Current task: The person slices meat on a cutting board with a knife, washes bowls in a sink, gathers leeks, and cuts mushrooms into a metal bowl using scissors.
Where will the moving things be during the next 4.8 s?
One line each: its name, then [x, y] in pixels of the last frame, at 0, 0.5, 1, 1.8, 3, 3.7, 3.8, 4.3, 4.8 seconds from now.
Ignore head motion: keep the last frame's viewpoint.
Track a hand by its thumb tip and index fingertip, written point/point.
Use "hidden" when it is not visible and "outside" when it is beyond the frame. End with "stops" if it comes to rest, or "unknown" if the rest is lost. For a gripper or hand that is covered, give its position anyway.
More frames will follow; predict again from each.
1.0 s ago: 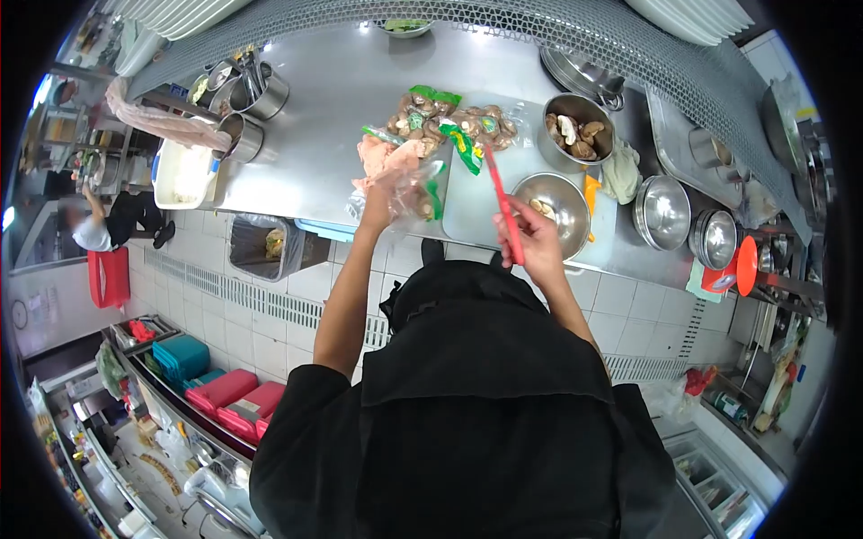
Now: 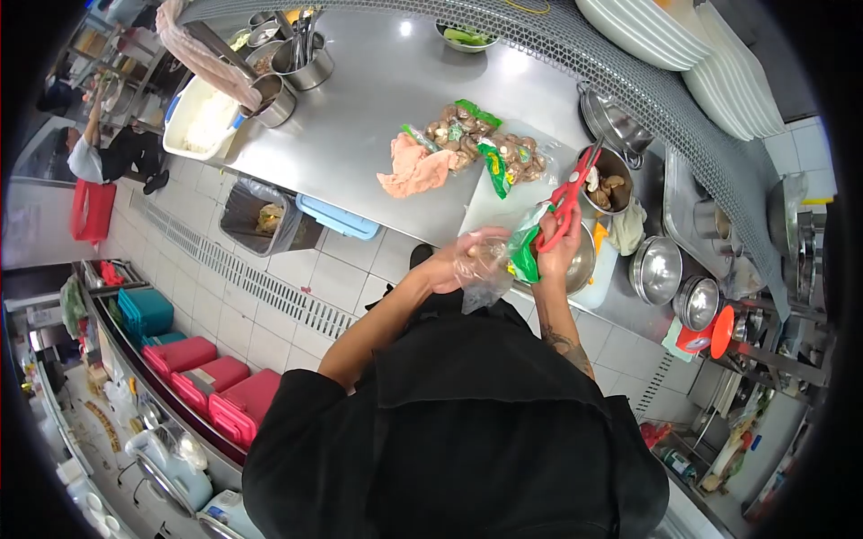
red kitchen scissors: [568, 197] [599, 155] [556, 251] [568, 313] [601, 278] [614, 290] [607, 297] [581, 298] [569, 302]
clear plastic mushroom bag with green top: [500, 260] [515, 173] [565, 133] stops
large brown shiitake mushroom: hidden [408, 177] [492, 197] [560, 267] [609, 224] hidden hidden hidden hidden
small brown shiitake mushroom: hidden [398, 209] [469, 228] [534, 275] [583, 209] [599, 201] [606, 213] [586, 233] [571, 244]
left hand: [494, 264]/[503, 241] [402, 181]/[407, 173] [486, 201]/[488, 186] [563, 266]/[559, 263] [604, 221]/[600, 215] [600, 203]/[609, 194] [600, 216]/[613, 205] [586, 232]/[594, 211] [572, 254]/[580, 227]
right hand: [540, 211]/[563, 192] [582, 151]/[604, 148] [560, 278]/[577, 244] [562, 346]/[580, 320] [599, 291]/[597, 267] [609, 304]/[610, 288] [601, 310]/[608, 291] [570, 327]/[593, 302] [558, 327]/[578, 304]

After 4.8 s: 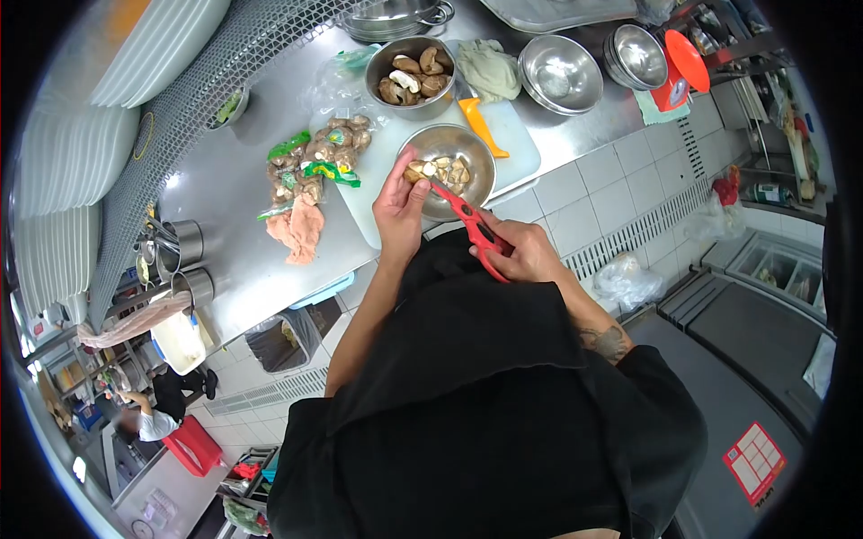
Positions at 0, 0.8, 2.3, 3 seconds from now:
small brown shiitake mushroom: [417, 175] [421, 186] [419, 195] [413, 155]
left hand: [426, 182]/[409, 151] [408, 178]/[408, 172] [409, 189]/[419, 188] [398, 163]/[401, 154]
right hand: [482, 253]/[483, 211] [501, 255]/[497, 211] [501, 250]/[492, 208] [484, 237]/[473, 205]

